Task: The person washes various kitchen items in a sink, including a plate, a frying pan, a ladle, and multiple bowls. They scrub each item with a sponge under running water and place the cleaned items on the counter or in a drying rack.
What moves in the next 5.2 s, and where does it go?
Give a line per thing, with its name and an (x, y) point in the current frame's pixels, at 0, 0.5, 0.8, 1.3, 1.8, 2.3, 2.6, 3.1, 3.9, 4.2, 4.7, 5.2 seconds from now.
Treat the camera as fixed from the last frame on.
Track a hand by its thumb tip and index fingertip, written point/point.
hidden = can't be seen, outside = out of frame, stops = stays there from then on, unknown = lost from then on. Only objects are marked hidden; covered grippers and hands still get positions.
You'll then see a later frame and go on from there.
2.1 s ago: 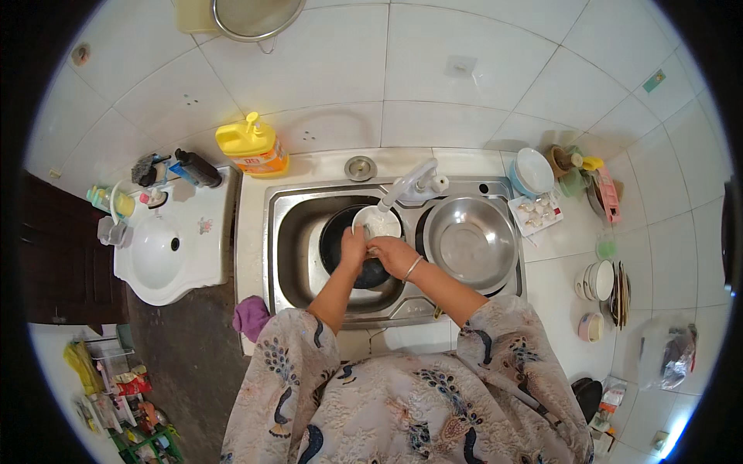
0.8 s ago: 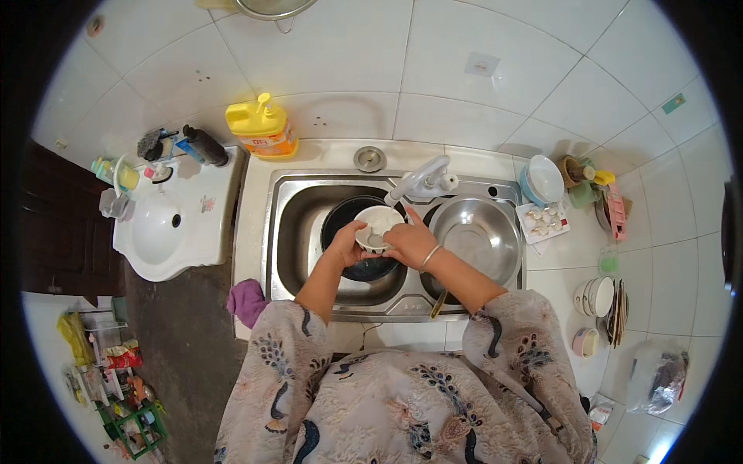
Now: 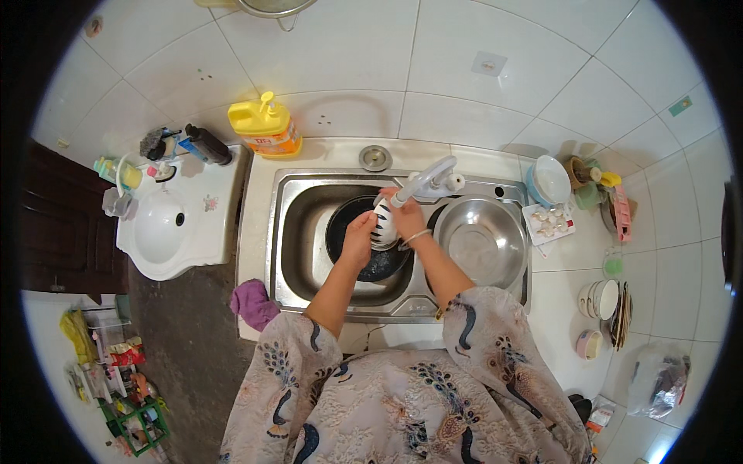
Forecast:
white bowl with blue leaf pattern: (385, 223) (393, 219) (379, 210) (388, 223) (394, 214) (379, 217) (377, 219) (358, 216) (245, 224) stops
gray dishcloth: hidden hidden (399, 212) (391, 219) (383, 227) (375, 234) (399, 223) (405, 224) (377, 233) (378, 235) (386, 231) (379, 229)
left hand: (373, 216)/(382, 212) (380, 210)/(388, 210) (359, 215)/(365, 210) (362, 217)/(374, 211) (395, 205)/(386, 194) (368, 218)/(376, 223) (363, 225)/(357, 209) (338, 231)/(334, 199) (250, 237)/(247, 237) (252, 250)/(248, 251) (367, 233)/(359, 222) (360, 225)/(361, 220)
right hand: (389, 203)/(384, 193) (396, 201)/(393, 191) (397, 226)/(405, 207) (394, 205)/(393, 196) (393, 225)/(398, 215) (382, 246)/(373, 235) (410, 224)/(411, 219) (414, 218)/(411, 218) (381, 244)/(381, 243) (378, 248)/(379, 248) (394, 239)/(393, 234) (396, 231)/(397, 224)

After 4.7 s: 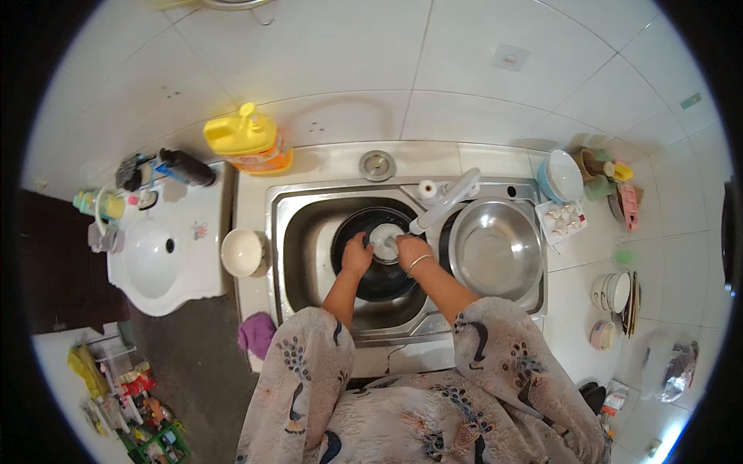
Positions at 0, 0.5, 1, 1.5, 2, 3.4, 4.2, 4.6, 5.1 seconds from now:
small white bowl with green motif: (387, 241) (383, 244) (384, 233) (394, 238) (390, 252) (392, 225) (402, 235) (388, 253) (375, 239)
gray dishcloth: (394, 242) (386, 242) (385, 246) (393, 258) (397, 265) (423, 237) (408, 241) (396, 264) (398, 247)
left hand: (372, 245)/(363, 233) (365, 238)/(364, 231) (374, 228)/(375, 221) (384, 238)/(380, 223) (373, 234)/(390, 233) (367, 231)/(375, 220) (401, 228)/(402, 220) (370, 251)/(381, 254) (352, 249)/(353, 223)
right hand: (403, 251)/(401, 245) (405, 242)/(405, 235) (396, 259)/(391, 252) (398, 271)/(389, 261) (404, 273)/(398, 263) (410, 243)/(416, 219) (403, 252)/(403, 235) (406, 261)/(400, 251) (403, 231)/(398, 241)

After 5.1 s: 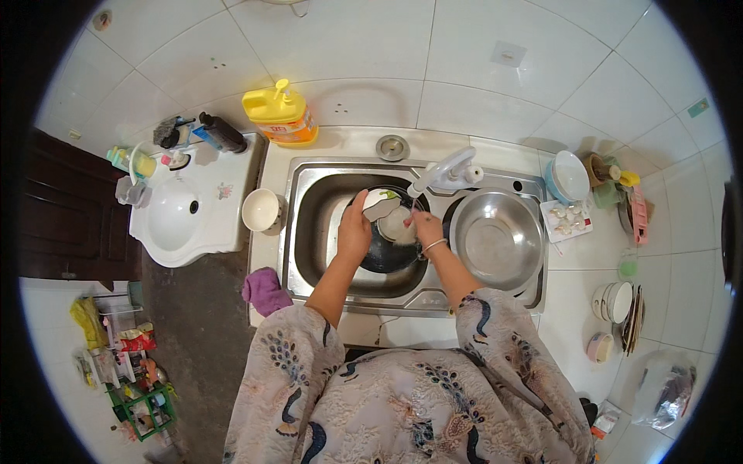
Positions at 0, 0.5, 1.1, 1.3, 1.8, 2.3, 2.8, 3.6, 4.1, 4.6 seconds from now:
small white bowl with green motif: (381, 204) (361, 215) (333, 216) (295, 180) (273, 170) stops
plain cream bowl: (397, 224) (397, 221) (393, 215) (397, 212) (408, 219) (398, 208) (395, 216) (398, 204) stops
gray dishcloth: (406, 225) (404, 231) (402, 237) (405, 239) (420, 250) (400, 241) (404, 220) (396, 226) (393, 227) hidden
left hand: (362, 217)/(365, 192) (347, 234)/(348, 209) (329, 235)/(320, 217) (307, 194)/(304, 188) (284, 168)/(288, 166) (387, 200)/(387, 207) (387, 205)/(388, 208) (392, 202)/(389, 192) (388, 206)/(392, 197) (380, 202)/(392, 195)
right hand: (412, 211)/(407, 220) (395, 246)/(396, 242) (402, 213)/(404, 215) (413, 211)/(412, 215) (429, 221)/(421, 222) (403, 224)/(407, 217) (409, 211)/(415, 204) (407, 238)/(398, 225) (402, 237)/(397, 227) (425, 194)/(416, 191)

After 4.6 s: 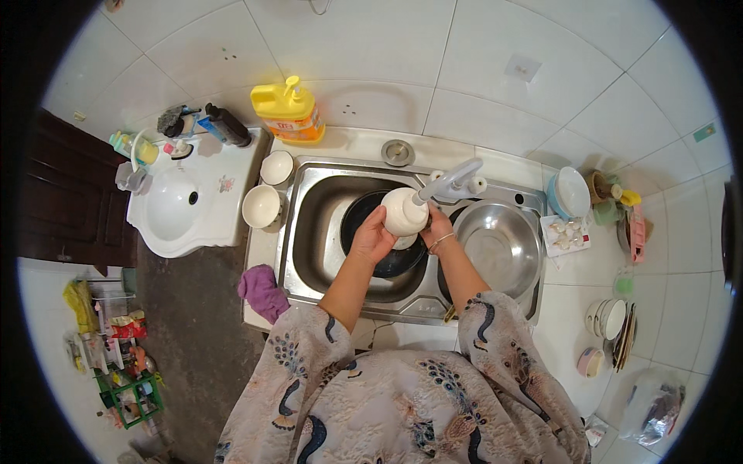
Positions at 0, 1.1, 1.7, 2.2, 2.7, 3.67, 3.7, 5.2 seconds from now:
plain cream bowl: (403, 211) (404, 206) (411, 215) (409, 234) (405, 209) (273, 160) stops
white bowl with blue leaf pattern: (404, 238) (404, 238) (404, 238) (404, 238) (404, 238) (400, 230) (399, 230) (406, 207)
gray dishcloth: hidden (431, 215) (433, 213) (435, 211) (428, 229) (397, 232) stops
left hand: (382, 205)/(395, 200) (385, 205)/(394, 198) (390, 213)/(402, 206) (398, 209)/(406, 211) (380, 199)/(396, 196) (286, 170)/(287, 173) (287, 170)/(287, 173) (395, 204)/(396, 198)
right hand: (428, 200)/(419, 197) (427, 206)/(425, 196) (429, 195)/(417, 191) (423, 204)/(418, 211) (435, 203)/(422, 200) (392, 238)/(400, 226) (392, 239)/(399, 228) (399, 240)/(391, 224)

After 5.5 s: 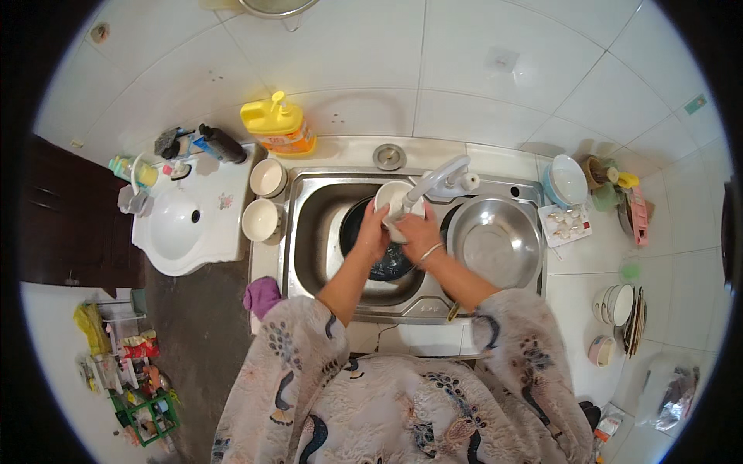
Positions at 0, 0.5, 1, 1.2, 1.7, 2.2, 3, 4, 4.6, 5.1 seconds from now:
white bowl with blue leaf pattern: (398, 206) (392, 220) (396, 214) (387, 210) (390, 210) (407, 225) (387, 236) (402, 217) (399, 225) (385, 216)
gray dishcloth: (396, 229) (385, 236) (381, 218) (380, 211) (397, 227) (394, 232) (390, 241) hidden (435, 201) (429, 219)
left hand: (386, 206)/(386, 196) (377, 217)/(386, 215) (374, 213)/(386, 207) (385, 219)/(393, 215) (371, 211)/(381, 206) (385, 218)/(396, 216) (376, 223)/(384, 227) (391, 228)/(394, 226) (393, 240)/(390, 233) (374, 235)/(365, 212)
right hand: (404, 241)/(394, 227) (397, 253)/(387, 241) (423, 200)/(418, 197) (386, 226)/(382, 210) (391, 239)/(397, 215) (414, 206)/(414, 197) (408, 260)/(399, 250) (431, 191)/(434, 172) (431, 198)/(438, 182) (438, 213)/(441, 195)

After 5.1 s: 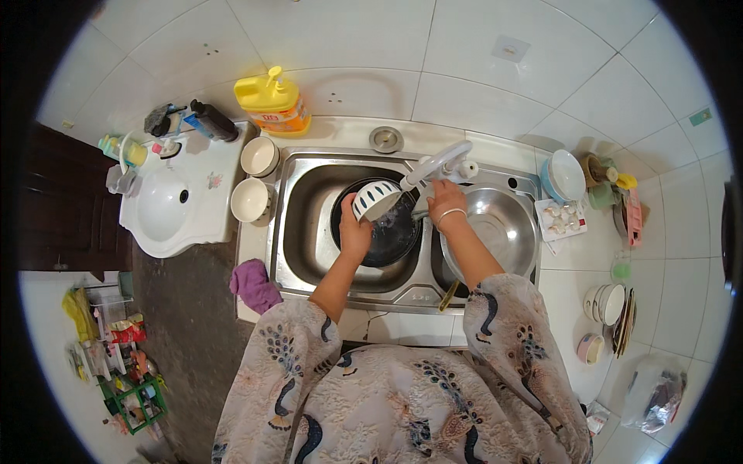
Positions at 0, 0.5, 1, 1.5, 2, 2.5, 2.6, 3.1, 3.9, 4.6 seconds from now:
white bowl with blue leaf pattern: (251, 201) (251, 201) (251, 201) (253, 208) (252, 154) (258, 157) (261, 162) (282, 133) (349, 173) (335, 195)
small white bowl with green motif: hidden hidden hidden hidden hidden hidden hidden (278, 105) (345, 86) (327, 104)
plain cream bowl: (260, 157) (260, 157) (260, 157) (260, 157) (260, 157) (262, 171) (263, 165) (274, 117) (344, 127) (327, 151)
white bowl with blue leaf pattern: (376, 201) (311, 204) (248, 201) (255, 205) (254, 149) (259, 153) (263, 159) (296, 162) (352, 221) (341, 228)
left hand: (365, 220)/(356, 195) (304, 227)/(285, 206) (239, 218)/(238, 210) (244, 221)/(243, 211) (242, 164)/(250, 166) (249, 167)/(254, 165) (253, 173)/(258, 167) (282, 187)/(258, 132) (329, 205)/(284, 131) (324, 205)/(269, 143)
right hand: (430, 200)/(435, 181) (376, 229)/(374, 218) (298, 180)/(299, 179) (264, 208)/(271, 203) (270, 145)/(281, 145) (259, 156)/(279, 147) (263, 157)/(279, 147) (313, 162)/(315, 107) (358, 208)/(404, 116) (358, 219)/(384, 126)

